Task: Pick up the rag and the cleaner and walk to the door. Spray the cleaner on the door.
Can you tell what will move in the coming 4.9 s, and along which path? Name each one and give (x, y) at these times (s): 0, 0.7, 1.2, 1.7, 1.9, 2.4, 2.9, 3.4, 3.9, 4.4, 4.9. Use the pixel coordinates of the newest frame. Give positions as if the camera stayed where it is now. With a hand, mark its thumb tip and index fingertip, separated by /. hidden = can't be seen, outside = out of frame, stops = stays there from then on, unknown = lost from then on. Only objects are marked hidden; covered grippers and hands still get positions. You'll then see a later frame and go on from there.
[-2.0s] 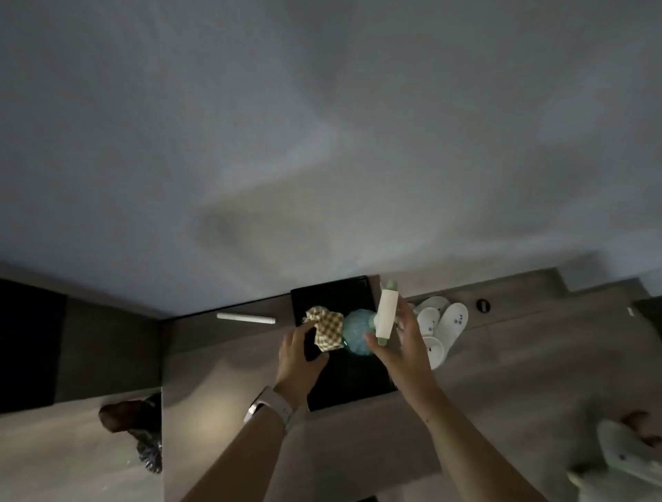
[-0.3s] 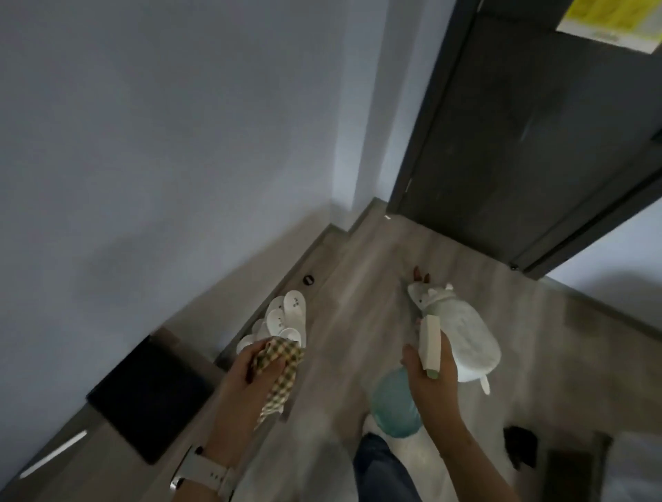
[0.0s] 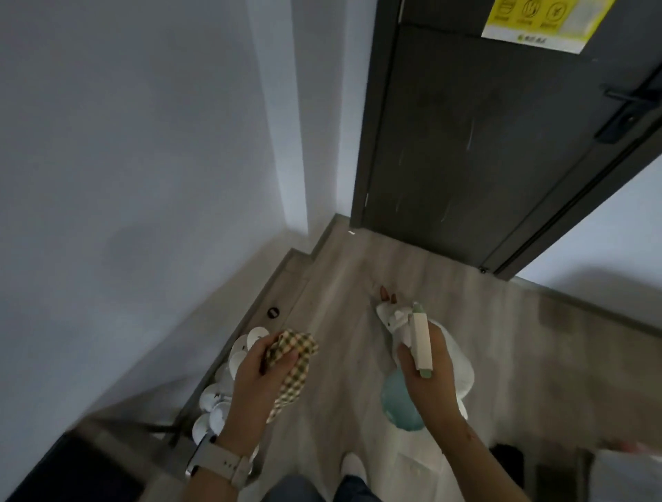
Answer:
checkered rag: (293, 367) (347, 141) (392, 16) outside outside outside outside outside outside outside outside
teal spray bottle: (403, 391) (413, 173) (456, 43) outside outside outside outside outside outside outside outside
left hand: (297, 357)/(295, 340) (351, 135)/(350, 127) (399, 8)/outside outside outside outside outside outside outside outside outside
right hand: (398, 347)/(408, 328) (421, 149)/(432, 140) (470, 10)/outside outside outside outside outside outside outside outside outside

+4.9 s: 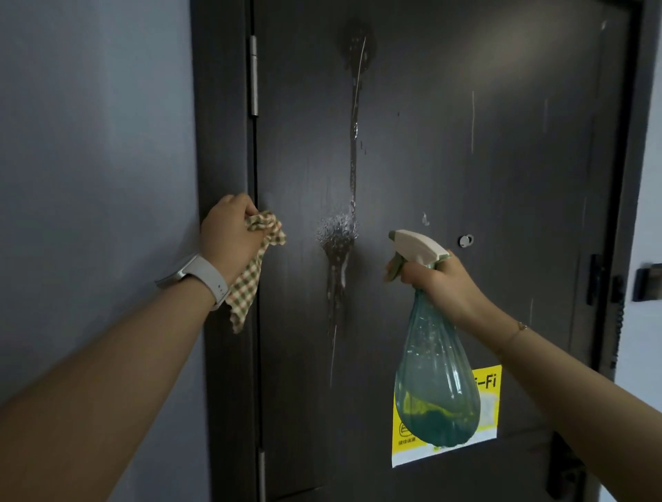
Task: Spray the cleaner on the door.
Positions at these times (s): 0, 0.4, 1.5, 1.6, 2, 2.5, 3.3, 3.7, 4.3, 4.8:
checkered rag: (251, 269) (299, 179) (298, 175) (298, 175) (301, 173) (312, 179) (432, 184) (431, 183) (433, 188) (435, 194)
teal spray bottle: (434, 362) (516, 219) (579, 213) (581, 249) (552, 349) (535, 370) (605, 218) (609, 151) (615, 241) (609, 320)
left hand: (265, 223)/(254, 219) (315, 139)/(300, 125) (309, 134)/(297, 121) (310, 133)/(297, 120) (307, 134)/(294, 122) (326, 143)/(313, 129) (442, 150)/(438, 139) (440, 145)/(436, 137) (439, 153)/(436, 142) (436, 164)/(433, 153)
right hand: (399, 272)/(385, 250) (479, 145)/(476, 117) (535, 135)/(520, 137) (529, 172)/(512, 161) (494, 272)/(482, 252) (490, 288)/(479, 276) (593, 151)/(580, 130) (596, 86)/(590, 84) (584, 173)/(576, 159) (573, 253)/(562, 236)

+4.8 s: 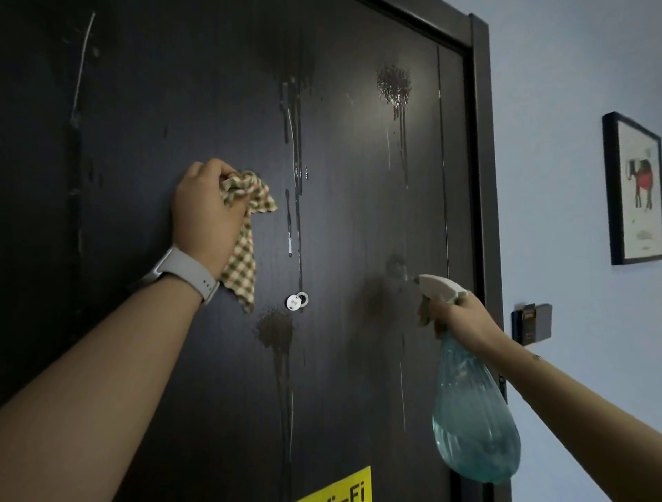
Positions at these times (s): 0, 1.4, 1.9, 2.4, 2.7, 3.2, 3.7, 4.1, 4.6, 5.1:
checkered rag: (244, 238) outside outside outside outside outside outside outside outside outside
teal spray bottle: (471, 402) outside outside outside outside outside outside outside outside outside
left hand: (240, 197)/(233, 181) outside outside outside outside outside outside outside outside outside
right hand: (427, 308)/(413, 287) outside outside outside outside outside outside outside outside outside

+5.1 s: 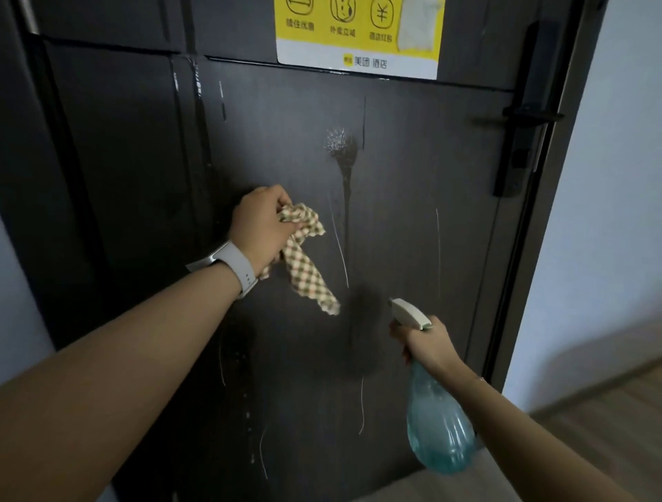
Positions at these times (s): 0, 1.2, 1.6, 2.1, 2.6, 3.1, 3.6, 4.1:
checkered rag: (299, 255) (294, 252) (294, 252) (295, 252) (294, 252) (293, 316) outside outside
teal spray bottle: (437, 410) (493, 255) (488, 309) (479, 388) (479, 395) (420, 458) outside outside
left hand: (301, 221)/(288, 213) (290, 215)/(290, 209) (289, 217)/(290, 211) (289, 215)/(290, 208) (289, 214)/(290, 207) (302, 284)/(288, 282) outside outside
right hand: (395, 330)/(397, 331) (474, 202)/(468, 198) (466, 249)/(466, 241) (457, 328)/(459, 324) (458, 337)/(461, 334) (398, 386)/(392, 378) outside outside

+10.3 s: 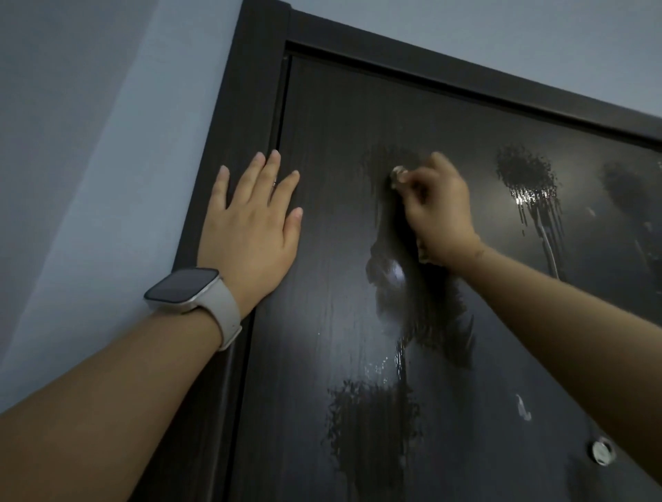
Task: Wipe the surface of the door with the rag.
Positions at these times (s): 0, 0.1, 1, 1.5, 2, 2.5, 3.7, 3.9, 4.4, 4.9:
checkered rag: (399, 178) (426, 161) (427, 126) (447, 112) (403, 94) (314, 61) (307, 298) (365, 195) (371, 290) (392, 318)
left hand: (294, 206)/(288, 168) (293, 206)/(287, 168) (272, 174)/(251, 129) (272, 175)/(253, 129) (274, 183)/(257, 140) (253, 183)/(255, 151) (258, 233)/(256, 187) (261, 262)/(256, 214) (284, 301)/(282, 253) (278, 297)/(274, 252)
right hand: (404, 179)/(408, 195) (428, 165)/(426, 177) (428, 135)/(428, 143) (448, 117)/(445, 122) (401, 90)/(401, 92) (316, 67)/(315, 61) (317, 294)/(296, 289) (368, 197)/(363, 197) (389, 294)/(373, 290) (408, 328)/(391, 311)

